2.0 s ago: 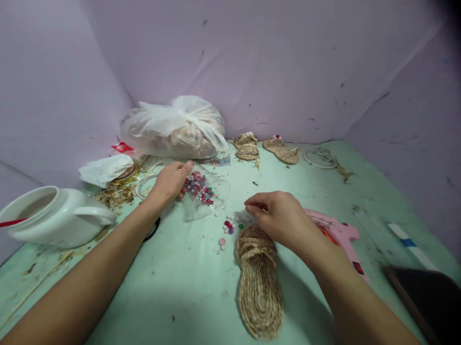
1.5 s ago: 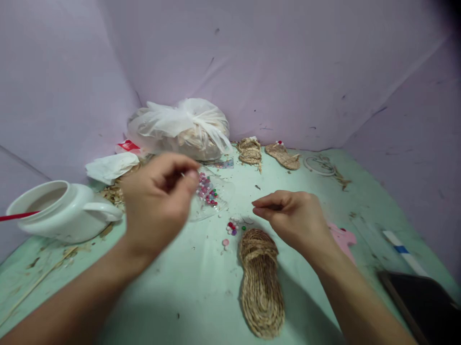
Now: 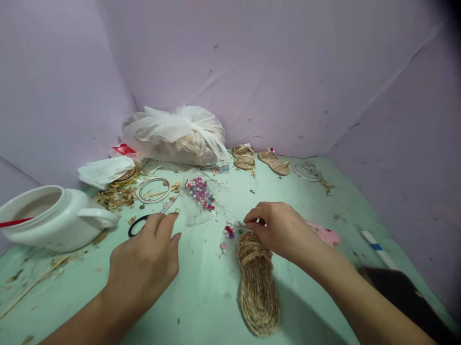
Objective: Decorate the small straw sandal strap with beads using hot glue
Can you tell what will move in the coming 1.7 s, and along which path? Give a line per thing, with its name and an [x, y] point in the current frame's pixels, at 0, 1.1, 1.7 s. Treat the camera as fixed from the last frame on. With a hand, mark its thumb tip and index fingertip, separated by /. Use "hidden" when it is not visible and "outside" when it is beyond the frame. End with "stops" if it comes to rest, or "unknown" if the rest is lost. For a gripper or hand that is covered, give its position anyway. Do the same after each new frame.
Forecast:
left hand: [173, 233]/[176, 220] [201, 272]/[215, 275] [205, 272]/[217, 278]
right hand: [255, 224]/[246, 228] [237, 229]/[232, 231] [275, 227]/[269, 230]

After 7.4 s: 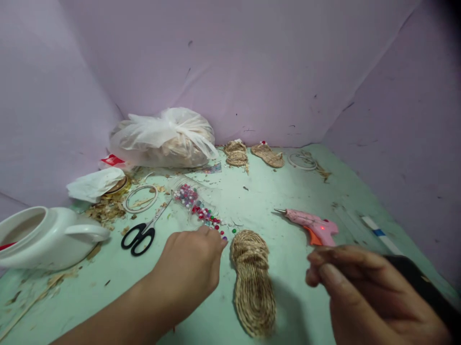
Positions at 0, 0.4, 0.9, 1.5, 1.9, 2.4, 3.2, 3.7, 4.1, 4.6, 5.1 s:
pink hot glue gun: [315, 226] [315, 226] [315, 226] [315, 226] [315, 226] [318, 227] [356, 237] [343, 282] [340, 287] stops
red bead: hidden hidden [241, 250] [271, 293] hidden hidden hidden hidden hidden hidden hidden
left hand: [212, 242]/[212, 252] [215, 235]/[221, 241] [241, 245]/[239, 255] [277, 288]/[259, 296] [277, 291]/[260, 297] [244, 234]/[236, 239] [247, 238]/[239, 243] [245, 239]/[239, 242] stops
right hand: [334, 267]/[339, 255] [354, 244]/[350, 239] [295, 284]/[292, 278] [281, 298]/[270, 300] [286, 292]/[274, 278] [331, 248]/[326, 249] [377, 274]/[336, 252] [365, 307]/[321, 302] [357, 309]/[311, 300] [354, 311]/[320, 316] [355, 310]/[325, 319]

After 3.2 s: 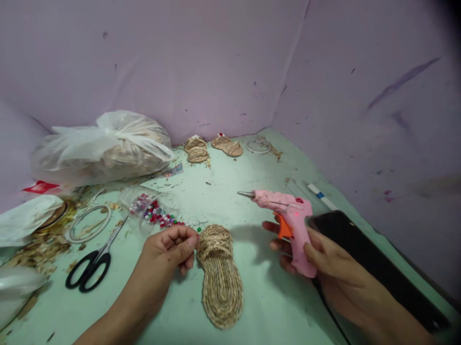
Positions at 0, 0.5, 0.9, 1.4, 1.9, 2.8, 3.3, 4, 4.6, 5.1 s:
pink hot glue gun: [290, 209] [288, 252] [286, 257] [285, 258] [285, 258] [270, 207] [266, 205] stops
red bead: hidden hidden hidden hidden hidden [210, 240] [217, 254] [218, 264] [229, 248] [223, 267]
left hand: [200, 237]/[197, 244] [202, 238]/[199, 242] [203, 238]/[199, 242] [199, 237]/[197, 241] [200, 237]/[197, 240] [207, 243]/[207, 244] [221, 251]/[218, 260] [222, 256]/[212, 279] [215, 250]/[212, 270] [218, 267]/[231, 277]
right hand: [302, 238]/[279, 227] [303, 268]/[276, 274] [297, 272]/[268, 276] [295, 275]/[275, 287] [295, 274]/[278, 290] [269, 221]/[270, 223] [250, 244]/[248, 251] [225, 261]/[213, 265] [230, 249]/[225, 256] [224, 266]/[225, 284]

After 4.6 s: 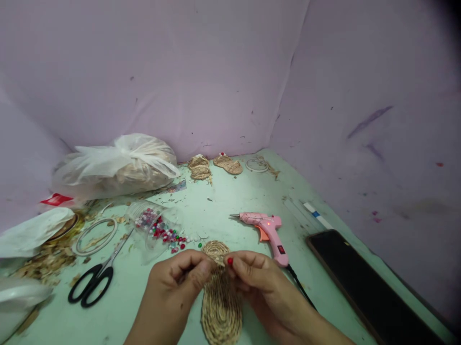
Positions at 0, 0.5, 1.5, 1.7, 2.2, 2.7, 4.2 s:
red bead: [230, 261] [225, 279] [238, 257] [233, 259] [227, 260] [225, 261] hidden
left hand: [217, 263]/[214, 283] [220, 279]/[231, 289] [204, 260]/[204, 259] [211, 271]/[211, 256] [212, 271]/[213, 261] stops
right hand: [230, 261]/[226, 269] [225, 277]/[226, 297] [238, 256]/[233, 262] [234, 255]/[228, 259] [229, 256]/[222, 260] [227, 257]/[220, 260] [225, 254]/[221, 257]

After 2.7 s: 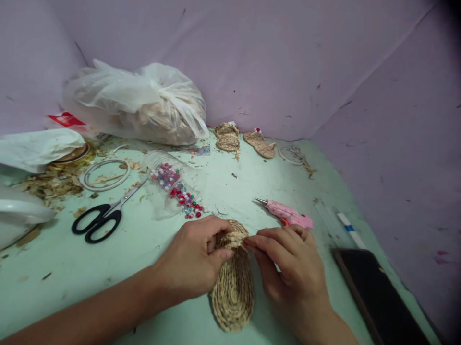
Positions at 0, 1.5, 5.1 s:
right hand: [256, 243]/[246, 243] [256, 240]/[247, 240] [200, 191]/[188, 187]

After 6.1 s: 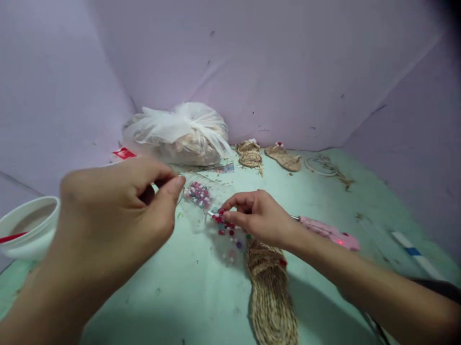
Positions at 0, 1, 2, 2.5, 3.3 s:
pink hot glue gun: [334, 236] [334, 236] [334, 236] [334, 236] [344, 238]
red bead: [220, 212] hidden [286, 282] [206, 189] [253, 236]
left hand: [175, 182]/[175, 189] [293, 279]/[279, 273] [294, 281]/[278, 288] [212, 198]/[204, 197] [258, 238]/[245, 246]
right hand: [224, 213]/[221, 217] [292, 276]/[292, 310] [316, 283]/[320, 284] [363, 246]/[370, 272] [339, 260]/[320, 258]

